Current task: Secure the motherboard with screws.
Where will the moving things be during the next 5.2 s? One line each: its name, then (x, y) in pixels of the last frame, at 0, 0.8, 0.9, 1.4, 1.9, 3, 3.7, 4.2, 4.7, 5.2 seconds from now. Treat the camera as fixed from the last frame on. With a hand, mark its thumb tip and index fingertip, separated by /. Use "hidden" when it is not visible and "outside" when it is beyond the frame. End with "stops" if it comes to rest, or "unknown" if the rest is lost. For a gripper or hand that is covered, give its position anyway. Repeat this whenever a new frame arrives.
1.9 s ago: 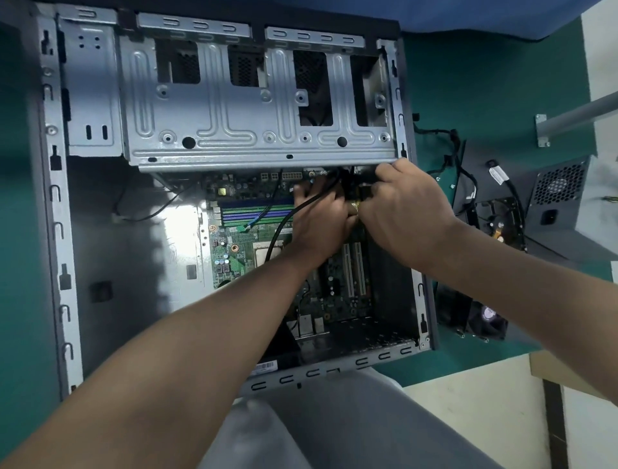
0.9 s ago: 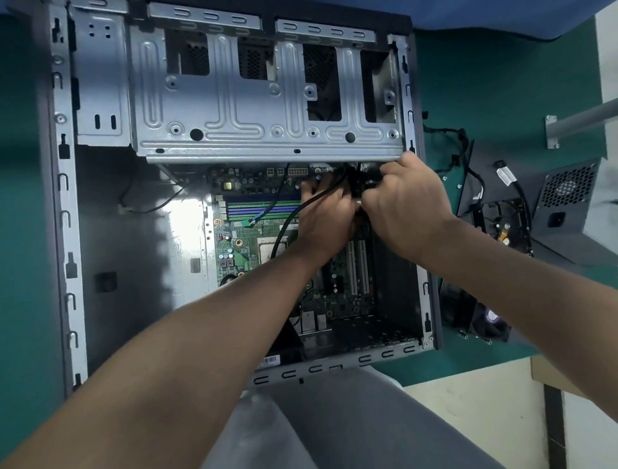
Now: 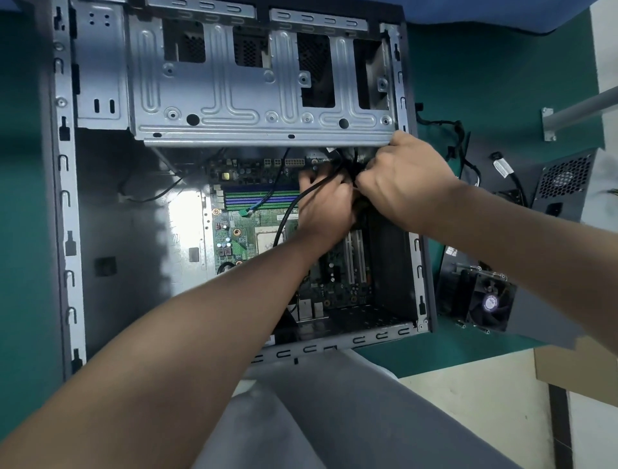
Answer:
left hand: (351, 199)/(351, 181) (348, 202)/(354, 199) (357, 197)/(359, 198) (372, 198)/(357, 201) (376, 196)/(354, 188) (371, 198)/(360, 183) (373, 198)/(357, 196) (363, 201)/(349, 202) (363, 201)/(349, 198) (357, 199)/(349, 202)
right hand: (375, 178)/(382, 194) (370, 168)/(382, 184) (365, 164)/(380, 182) (365, 166)/(375, 181) (372, 164)/(378, 178) (368, 163)/(383, 176) (368, 164)/(383, 176) (368, 166)/(382, 176) (363, 167)/(381, 177) (367, 170)/(380, 179)

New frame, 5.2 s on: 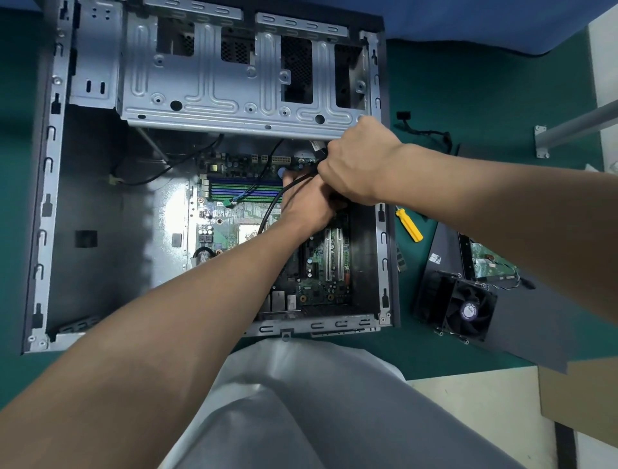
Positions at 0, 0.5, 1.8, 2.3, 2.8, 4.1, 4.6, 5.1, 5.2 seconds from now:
left hand: (339, 198)/(330, 200) (335, 193)/(325, 198) (333, 202)/(333, 205) (330, 211)/(336, 202) (333, 201)/(332, 199) (333, 201)/(328, 207) (332, 212)/(334, 199) stops
right hand: (342, 166)/(350, 172) (341, 166)/(345, 175) (333, 160)/(336, 173) (340, 159)/(343, 173) (334, 162)/(340, 174) (328, 163)/(332, 168) (334, 162)/(344, 175) (331, 162)/(336, 172) (330, 163)/(334, 175)

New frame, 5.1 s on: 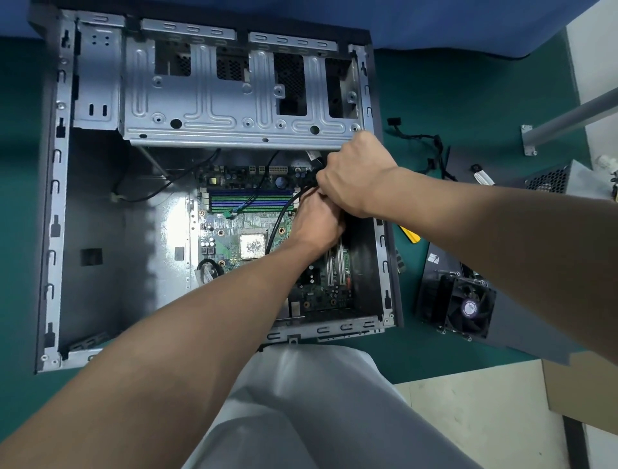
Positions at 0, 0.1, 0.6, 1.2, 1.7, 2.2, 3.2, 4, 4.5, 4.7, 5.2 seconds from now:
slim silver screwdriver: hidden hidden hidden (408, 192) (384, 230) (369, 251) (276, 174) (213, 254) (238, 254) (237, 253) (227, 264)
left hand: (331, 219)/(332, 206) (329, 220)/(330, 210) (330, 218)/(335, 213) (397, 189)/(394, 186) (400, 185)/(392, 144) (393, 181)/(392, 146) (247, 148)/(250, 126) (183, 276)/(186, 279) (206, 290)/(209, 291) (203, 296)/(210, 296) (192, 288)/(195, 285)
right hand: (328, 171)/(333, 180) (327, 171)/(331, 182) (329, 173)/(334, 182) (409, 191)/(419, 193) (408, 236)/(403, 242) (383, 269)/(379, 272) (244, 139)/(242, 144) (193, 266)/(212, 274) (218, 268)/(236, 271) (217, 268)/(238, 274) (235, 261)/(240, 267)

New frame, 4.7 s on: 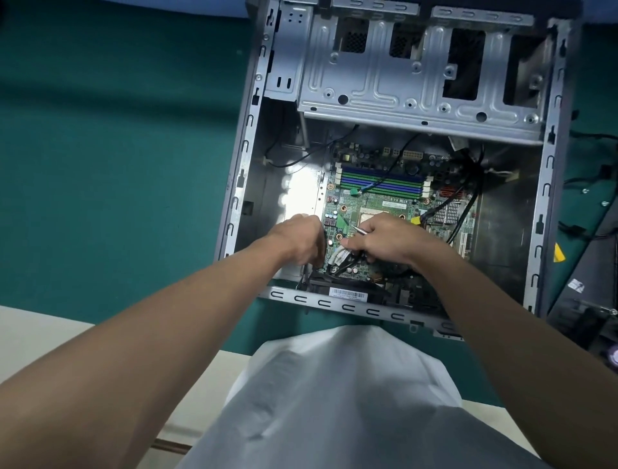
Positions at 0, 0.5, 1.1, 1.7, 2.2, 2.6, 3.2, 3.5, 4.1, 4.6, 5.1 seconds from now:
slim silver screwdriver: (360, 230) (351, 238) (334, 254) hidden hidden hidden hidden hidden hidden hidden hidden
left hand: (317, 262)/(324, 263) (308, 252)/(313, 250) (310, 252)/(313, 251) (315, 252)/(319, 247) (313, 249)/(317, 241) (304, 244)/(318, 240) (294, 231)/(301, 221) (296, 216)/(299, 206) (270, 192)/(283, 186) (277, 190)/(284, 190) (278, 187)/(284, 191)
right hand: (339, 239)/(356, 249) (357, 237)/(365, 244) (334, 254)/(336, 262) (327, 252)/(328, 262) (326, 251)/(326, 258) (319, 252)/(335, 269) (321, 254)/(336, 266) (313, 251)/(332, 258) (306, 239)/(323, 260) (311, 245)/(320, 252) (294, 242)/(309, 247)

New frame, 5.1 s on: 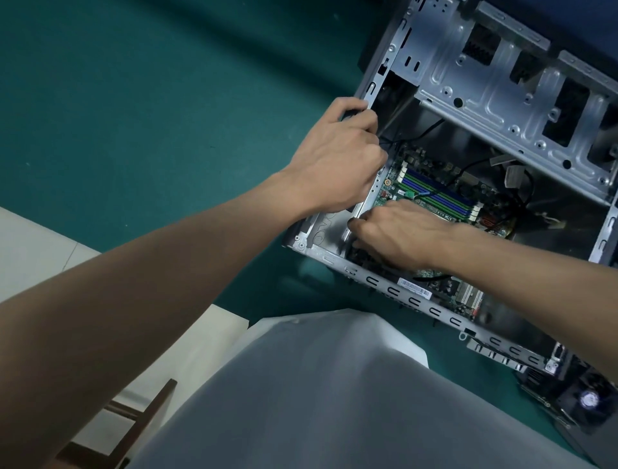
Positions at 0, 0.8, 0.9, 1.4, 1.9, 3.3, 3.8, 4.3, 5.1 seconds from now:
left hand: (372, 164)/(368, 170) (371, 166)/(366, 172) (372, 167)/(366, 173) (367, 175)/(376, 167) (366, 175)/(378, 167) (369, 173)/(373, 168) (372, 172)/(372, 169) (372, 170)/(374, 169) (374, 169)/(379, 164)
right hand: (356, 224)/(380, 233) (356, 222)/(379, 227) (355, 230)/(371, 227) (369, 231)/(373, 229) (362, 227)/(371, 227) (368, 235)/(380, 239) (353, 234)/(381, 244) (363, 240)/(377, 246) (363, 231)/(380, 239)

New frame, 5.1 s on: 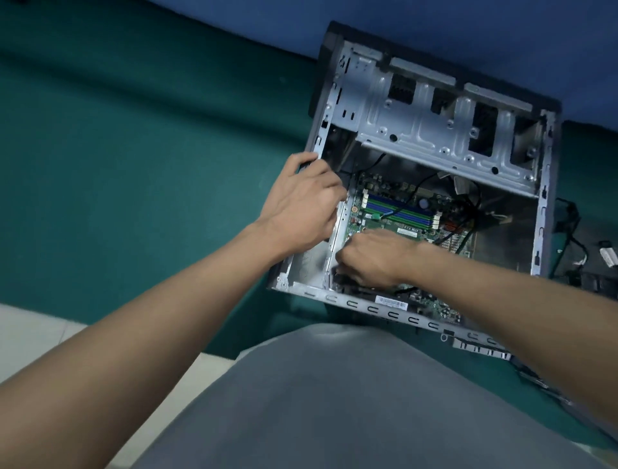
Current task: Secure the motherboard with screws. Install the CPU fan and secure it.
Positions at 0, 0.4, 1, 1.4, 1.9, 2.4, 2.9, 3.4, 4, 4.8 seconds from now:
slim silver screwdriver: hidden (491, 237) (515, 290) (516, 297) (514, 316) (514, 316) (514, 316) (514, 316) hidden hidden
black CPU fan with heatsink: (574, 370) (574, 370) (574, 370) (574, 370) (579, 360) outside outside (605, 266) (590, 262) (472, 243)
black case cable bundle: (464, 242) (464, 242) (464, 242) (464, 242) (464, 242) (464, 242) (435, 249) (441, 186) (450, 235) (408, 185)
left hand: (333, 207)/(337, 201) (407, 193)/(419, 139) (562, 242)/(514, 179) (553, 239)/(513, 177) (540, 241)/(533, 186) (553, 240)/(533, 189) (416, 275)/(405, 271) (404, 190)/(411, 184) (430, 243)/(421, 237) (380, 209)/(387, 203)
right hand: (339, 261)/(355, 264) (467, 233)/(466, 238) (504, 300)/(500, 296) (514, 298)/(510, 292) (535, 340)/(568, 345) outside (566, 230)/(612, 195) (557, 247)/(592, 210) (541, 255)/(587, 218) (443, 274)/(445, 225)

